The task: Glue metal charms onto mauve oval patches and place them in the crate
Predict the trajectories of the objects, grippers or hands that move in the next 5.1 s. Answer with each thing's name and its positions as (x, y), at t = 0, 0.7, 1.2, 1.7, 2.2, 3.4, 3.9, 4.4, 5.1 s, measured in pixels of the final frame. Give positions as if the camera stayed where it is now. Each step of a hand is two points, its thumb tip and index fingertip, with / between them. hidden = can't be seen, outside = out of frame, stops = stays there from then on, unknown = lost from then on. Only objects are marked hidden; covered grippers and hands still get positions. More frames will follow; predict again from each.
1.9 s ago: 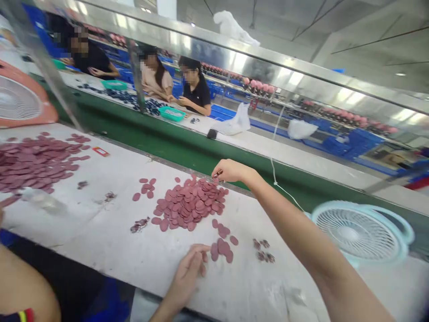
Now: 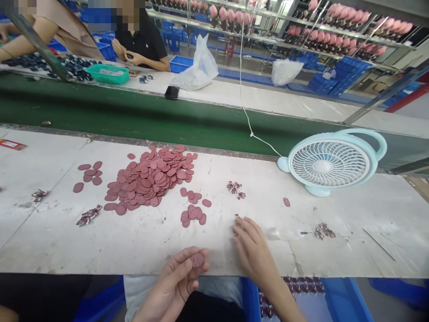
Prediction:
clear glue bottle: (284, 234) (278, 252) (273, 282) (274, 286) (271, 285) (281, 228) stops
mauve oval patch: (198, 260) (214, 262) (216, 266) (215, 266) (215, 265) (203, 257) (208, 259) (213, 268) (213, 263)
metal charm: hidden (242, 232) (242, 232) (242, 232) (242, 232) (240, 235) (247, 252) (218, 267) (216, 262)
left hand: (195, 259)/(196, 251) (211, 264)/(214, 253) (212, 266)/(218, 256) (212, 264)/(216, 255) (211, 265)/(216, 255) (200, 257)/(203, 249) (205, 261)/(207, 254) (209, 274)/(209, 262) (211, 268)/(211, 277)
right hand: (239, 241)/(233, 228) (282, 248)/(260, 239) (244, 273)/(243, 256) (245, 273)/(242, 256) (244, 272)/(240, 256) (246, 238)/(240, 229) (246, 256)/(243, 247) (219, 271)/(215, 265) (217, 266)/(213, 261)

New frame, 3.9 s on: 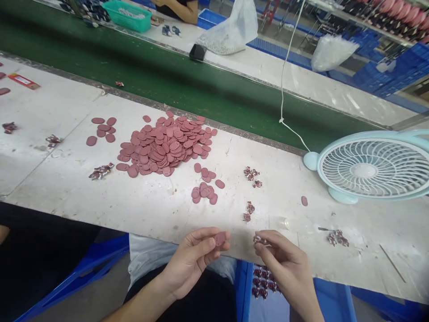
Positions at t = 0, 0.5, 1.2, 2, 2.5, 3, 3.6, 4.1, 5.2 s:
clear glue bottle: (295, 224) (295, 224) (295, 224) (295, 224) (295, 224) (295, 224) (295, 224) (319, 251) hidden
mauve oval patch: (220, 239) (226, 249) (226, 245) (286, 279) (281, 307) (275, 300) hidden hidden hidden
mauve oval patch: hidden hidden hidden hidden hidden (193, 199) (229, 240) (241, 253) (247, 260)
metal charm: (260, 241) (233, 250) (230, 245) (297, 284) (284, 314) (277, 305) hidden hidden hidden
left hand: (216, 240)/(219, 234) (222, 254)/(222, 242) (223, 249)/(222, 257) (200, 201)/(203, 197) unknown
right hand: (258, 244)/(255, 235) (233, 254)/(230, 248) (230, 249)/(227, 243) (300, 288)/(296, 278) (283, 304)/(282, 305) (273, 296)/(274, 296) (327, 273)/(294, 258) (334, 249)/(307, 235) unknown

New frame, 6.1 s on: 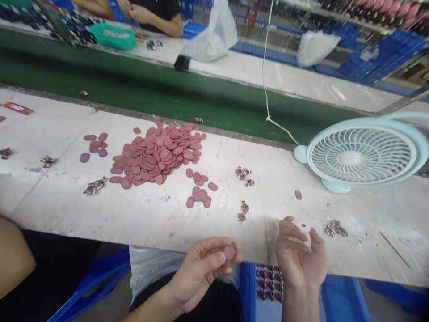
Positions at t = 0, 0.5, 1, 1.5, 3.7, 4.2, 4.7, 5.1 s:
mauve oval patch: (229, 252) (196, 234) (196, 232) (197, 231) (316, 308) (287, 297) (290, 292) hidden
mauve oval patch: hidden hidden hidden hidden hidden hidden (177, 225) (232, 248)
metal charm: (198, 119) (198, 119) (204, 112) (196, 228) (318, 314) (289, 299) (290, 292) hidden
left hand: (228, 253)/(232, 242) (191, 235)/(197, 225) unknown
right hand: (313, 229)/(296, 217) (221, 141)/(219, 147) (199, 111)/(203, 111) (198, 231)/(199, 234) (320, 313)/(319, 311) (288, 298)/(290, 298) (302, 292)/(304, 296) (325, 247)/(290, 227)

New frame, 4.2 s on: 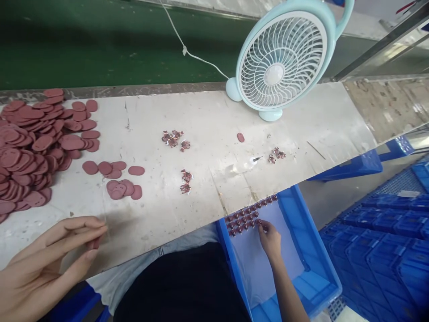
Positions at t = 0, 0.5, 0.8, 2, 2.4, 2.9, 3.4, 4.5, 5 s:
clear glue bottle: (238, 167) (238, 167) (238, 167) (231, 240) (227, 239) (229, 242) hidden (236, 168) (236, 168)
mauve oval patch: hidden (75, 253) (160, 238) (176, 244) (176, 242) (174, 244) (173, 243) (138, 246) (150, 244)
metal charm: (186, 176) (186, 176) (186, 176) (186, 176) (186, 176) (186, 176) (186, 176) (186, 182) (168, 235)
right hand: (258, 223)/(260, 222) (263, 216)/(266, 218) (264, 179)/(234, 175) (209, 244)/(208, 222) (205, 243)/(204, 222) (205, 246)/(203, 224) unknown

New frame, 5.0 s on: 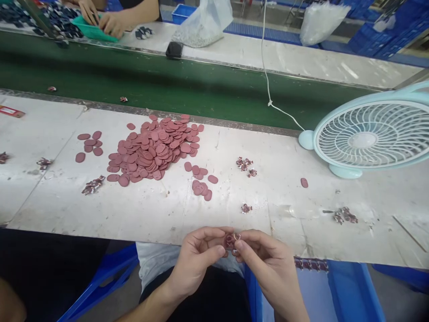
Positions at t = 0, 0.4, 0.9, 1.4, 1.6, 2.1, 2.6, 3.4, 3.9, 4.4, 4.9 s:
clear glue bottle: (300, 212) (300, 212) (300, 212) (300, 212) (300, 212) (300, 212) (300, 212) (300, 212) (300, 212) (298, 267) (297, 273)
mauve oval patch: (229, 242) (232, 244) (233, 243) (243, 241) (268, 244) (342, 294) (303, 279) (306, 274) hidden hidden hidden
mauve oval patch: hidden hidden hidden hidden hidden (198, 202) (197, 217) (196, 217) (236, 244) (242, 248) (243, 250)
metal charm: (235, 242) (237, 245) (237, 242) (249, 239) (276, 245) (346, 301) (305, 282) (309, 276) hidden hidden hidden
left hand: (226, 249)/(224, 236) (231, 251)/(229, 252) (228, 248)/(229, 250) (227, 244)/(230, 237) (205, 206)/(213, 197) (197, 211)/(201, 203) (201, 219)/(206, 214) (196, 210)/(200, 206) (233, 246)/(236, 231) (238, 251)/(240, 237) (240, 255)/(242, 241)
right hand: (236, 242)/(233, 239) (237, 247)/(234, 245) (237, 241)/(235, 239) (254, 238)/(250, 235) (281, 241)/(275, 238) (351, 297)/(345, 292) (303, 278)/(304, 278) (313, 270)/(313, 274) (327, 215)/(300, 202) (285, 261)/(280, 243) (276, 265)/(276, 248)

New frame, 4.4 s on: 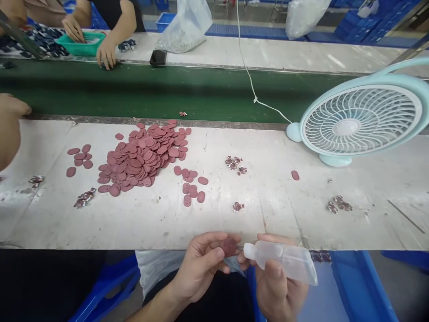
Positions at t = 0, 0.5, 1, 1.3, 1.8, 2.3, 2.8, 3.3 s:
clear glue bottle: (283, 260) (282, 267) (284, 269) (285, 270) (282, 208) (270, 199) stops
mauve oval patch: (229, 247) (229, 249) (228, 249) (229, 249) (216, 237) (198, 225) (193, 225) (197, 232)
metal charm: (183, 114) (183, 114) (183, 114) (183, 114) (183, 114) (183, 114) (200, 103) (187, 234)
left hand: (225, 250)/(226, 236) (227, 254)/(228, 239) (225, 255)/(227, 241) (226, 253)/(227, 239) (214, 242)/(214, 230) (194, 228)/(198, 220) (190, 227)/(194, 218) (194, 235)/(195, 225)
right hand: (269, 256)/(264, 238) (261, 261)/(261, 243) unknown

